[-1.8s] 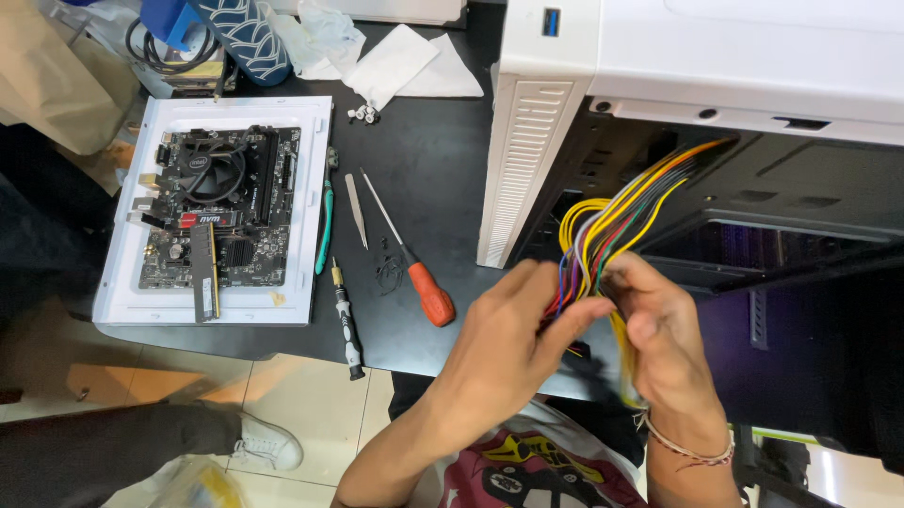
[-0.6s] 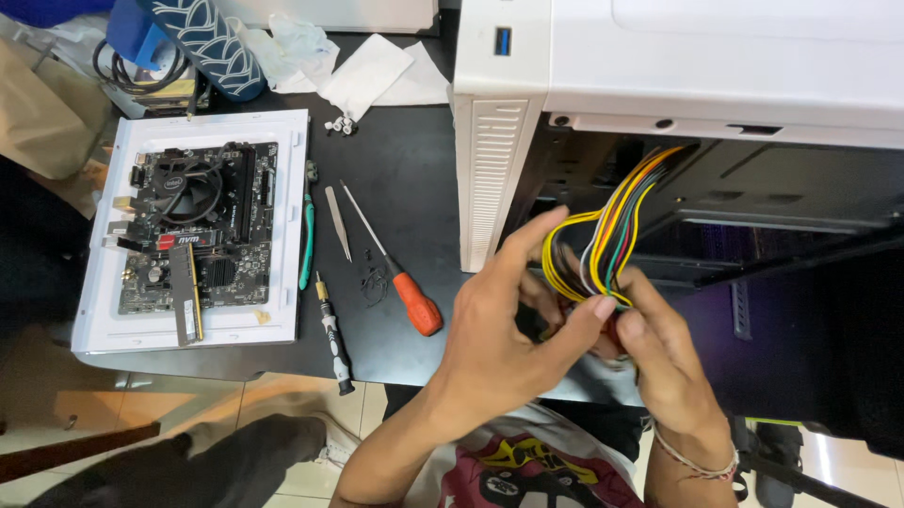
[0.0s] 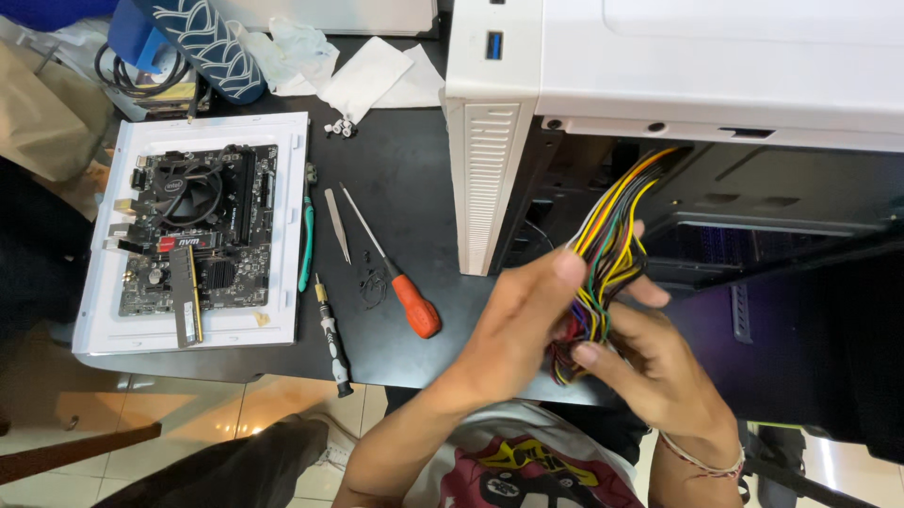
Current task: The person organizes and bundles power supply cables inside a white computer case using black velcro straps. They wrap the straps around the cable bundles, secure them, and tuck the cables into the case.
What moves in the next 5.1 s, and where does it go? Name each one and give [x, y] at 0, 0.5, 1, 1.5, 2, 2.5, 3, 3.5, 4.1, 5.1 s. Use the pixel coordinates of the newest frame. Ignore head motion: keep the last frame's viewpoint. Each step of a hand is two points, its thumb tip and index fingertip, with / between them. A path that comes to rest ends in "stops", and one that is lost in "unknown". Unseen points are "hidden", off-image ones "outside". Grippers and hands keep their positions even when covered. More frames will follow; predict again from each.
multicolored power supply cable bundle: [602, 268] [604, 269] [611, 244] [615, 236] [617, 220] [647, 178] [627, 228] [622, 218] [622, 217] [644, 247]
left hand: [578, 259]/[646, 243] [603, 230]/[618, 272] [602, 250]/[597, 199] [611, 255]/[595, 206] [613, 237]/[597, 190] [680, 208]/[683, 182] [639, 266]/[631, 257] [635, 209]/[646, 221] [657, 254]/[650, 234] [578, 297]/[607, 277]
right hand: [581, 348]/[582, 355] [595, 319]/[595, 360] [615, 299]/[585, 342] [677, 276]/[656, 275] [613, 281]/[651, 252] [616, 294]/[621, 301] [629, 274]/[620, 255] [600, 285]/[619, 253] [596, 296]/[613, 290] [624, 291]/[600, 290]

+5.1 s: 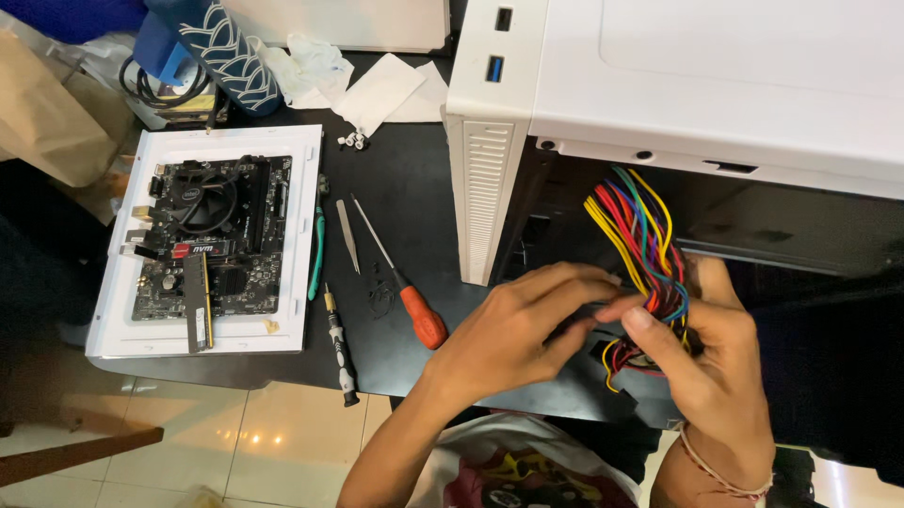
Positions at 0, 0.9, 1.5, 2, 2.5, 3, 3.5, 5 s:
multicolored power supply cable bundle: [653, 268] [667, 262] [666, 272] [677, 273] [669, 271] [654, 264] [657, 259] [662, 251]
thin black cable with connector: hidden hidden hidden hidden [536, 255] hidden hidden [516, 267]
left hand: [586, 316]/[615, 297] [506, 346]/[585, 298] [591, 342]/[604, 315] [564, 357]/[566, 266] [548, 343]/[615, 312] [606, 328]/[582, 308] [566, 328]/[554, 322] [600, 383]/[559, 359]
right hand: [632, 311]/[609, 309] [689, 282]/[631, 294] [693, 291]/[635, 321] [731, 291]/[653, 312] [720, 294]/[640, 306] [638, 301]/[667, 283] [697, 288]/[673, 310] [702, 294]/[678, 298]

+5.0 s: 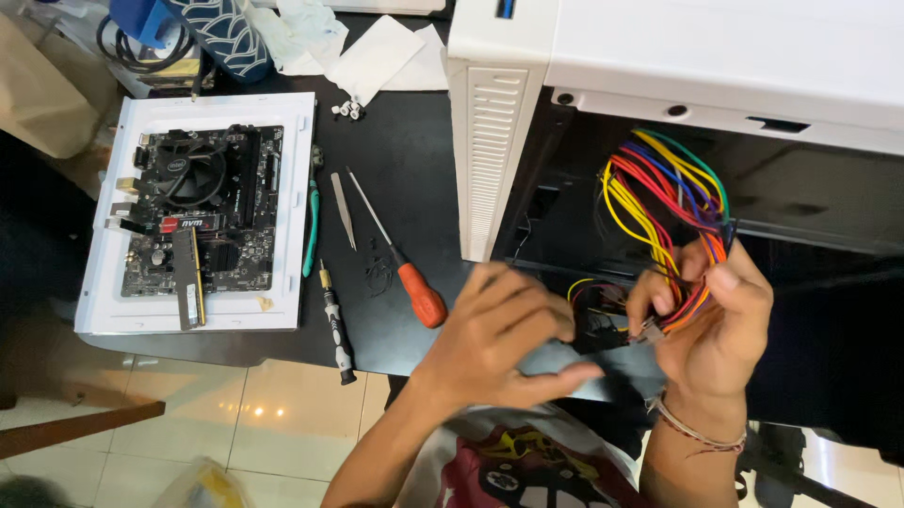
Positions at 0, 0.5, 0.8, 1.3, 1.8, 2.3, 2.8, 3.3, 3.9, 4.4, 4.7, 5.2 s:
multicolored power supply cable bundle: [675, 226] [675, 230] [666, 229] [668, 229] [671, 225] [648, 235] [644, 242] [637, 241] stops
thin black cable with connector: [520, 243] [516, 258] [506, 259] [488, 264] [497, 279] [512, 304] [509, 312] [525, 305] [538, 301] [539, 302] [538, 310] [543, 312]
left hand: [608, 366]/[563, 340] [554, 332]/[554, 311] [507, 326]/[524, 345] [550, 359]/[536, 285] [518, 336]/[504, 323] [515, 330]/[491, 341] [501, 324]/[505, 304] [556, 344]/[515, 356] [565, 338]/[523, 358] [559, 334]/[537, 359] [568, 335]/[521, 350] [583, 314]/[533, 349]
right hand: [717, 272]/[691, 276] [704, 272]/[686, 285] [685, 280]/[669, 284] [691, 267]/[674, 274] [697, 269]/[698, 267] [567, 338]/[588, 318] [555, 350]/[577, 323] [558, 364]/[582, 346] [550, 363]/[591, 356] [555, 365]/[582, 341] [565, 363]/[587, 336] [572, 356]/[588, 335]

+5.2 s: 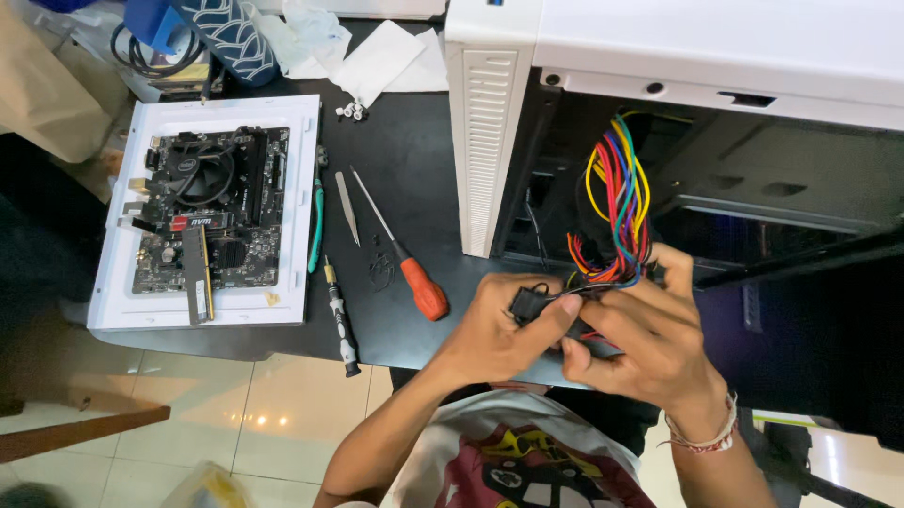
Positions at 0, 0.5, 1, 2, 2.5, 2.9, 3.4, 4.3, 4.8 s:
multicolored power supply cable bundle: [619, 226] [621, 226] [626, 225] [641, 225] [624, 216] [622, 228] [628, 222] [636, 185] [619, 179]
thin black cable with connector: [534, 289] [489, 241] [489, 241] [489, 241] [489, 241] [489, 241] [489, 241] [489, 241] hidden
left hand: [574, 295]/[526, 330] [567, 379]/[553, 300] [571, 294]/[576, 234] [650, 218]/[614, 248] [619, 306]/[571, 230] [670, 358]/[621, 230] [622, 262]/[627, 259] [644, 329]/[597, 206] [608, 229]/[619, 171]
right hand: [564, 336]/[580, 317] [621, 345]/[625, 308] [623, 271]/[680, 246] [662, 278]/[625, 318] [650, 201]/[605, 265] [650, 174]/[591, 199] [653, 267]/[698, 220] [679, 172]/[709, 187] [609, 249]/[667, 164]

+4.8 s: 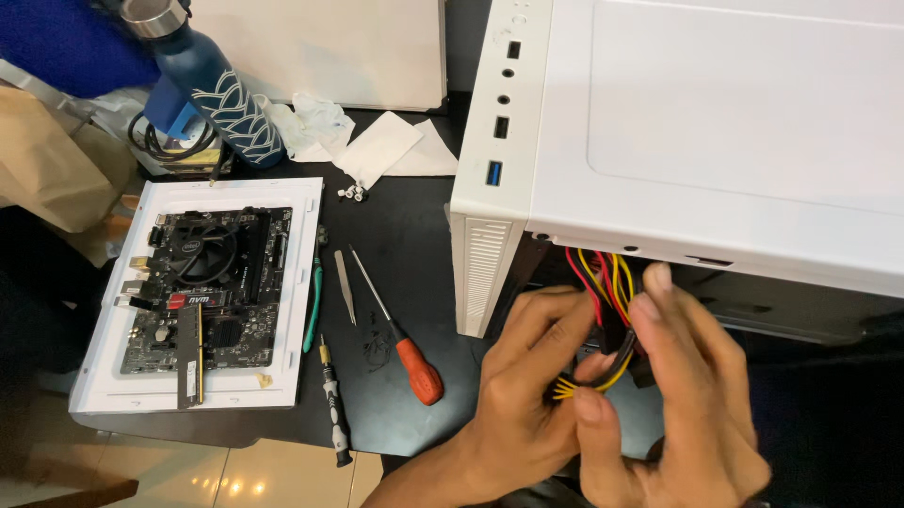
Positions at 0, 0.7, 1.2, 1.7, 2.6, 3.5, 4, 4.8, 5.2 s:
multicolored power supply cable bundle: [606, 308] [608, 319] [608, 320] [626, 320] [633, 304] [617, 281] [619, 278] [618, 298] [636, 294]
left hand: [598, 349]/[606, 295] [592, 390]/[575, 308] [591, 384]/[580, 310] [608, 381]/[601, 323] [612, 294]/[600, 287] [593, 313]/[576, 307] [589, 322]/[595, 274] [563, 340]/[564, 334] [611, 312]/[592, 305]
right hand: [600, 380]/[647, 299] [579, 409]/[644, 378] [584, 418]/[628, 370] [631, 371]/[667, 359] [575, 390]/[666, 332] [626, 302]/[662, 315] [610, 323]/[634, 312] [627, 339]/[618, 316] [651, 326]/[685, 327]

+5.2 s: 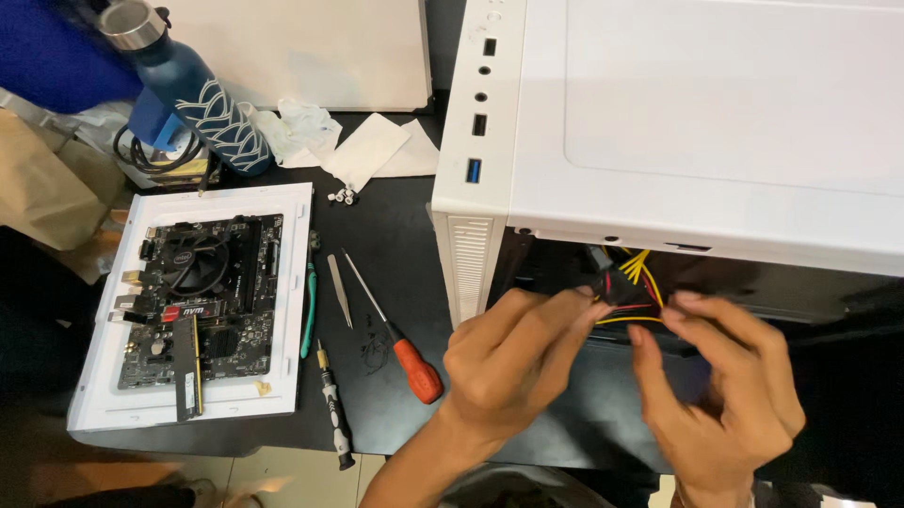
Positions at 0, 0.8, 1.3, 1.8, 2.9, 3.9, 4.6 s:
multicolored power supply cable bundle: [624, 285] [603, 276] [626, 270] [608, 250] [605, 258] stops
thin black cable with connector: hidden hidden hidden hidden [516, 329] [556, 350] [544, 328]
left hand: [599, 304]/[580, 298] [579, 336]/[560, 298] [592, 284]/[592, 274] [567, 323]/[585, 267] [510, 353]/[511, 336] [520, 320]/[520, 348] [562, 375]/[554, 351]
right hand: [641, 316]/[674, 316] [623, 279]/[645, 315] [643, 322]/[656, 306] [597, 302]/[608, 267] [578, 353]/[614, 319] [548, 385]/[542, 413] [561, 345]/[546, 383]

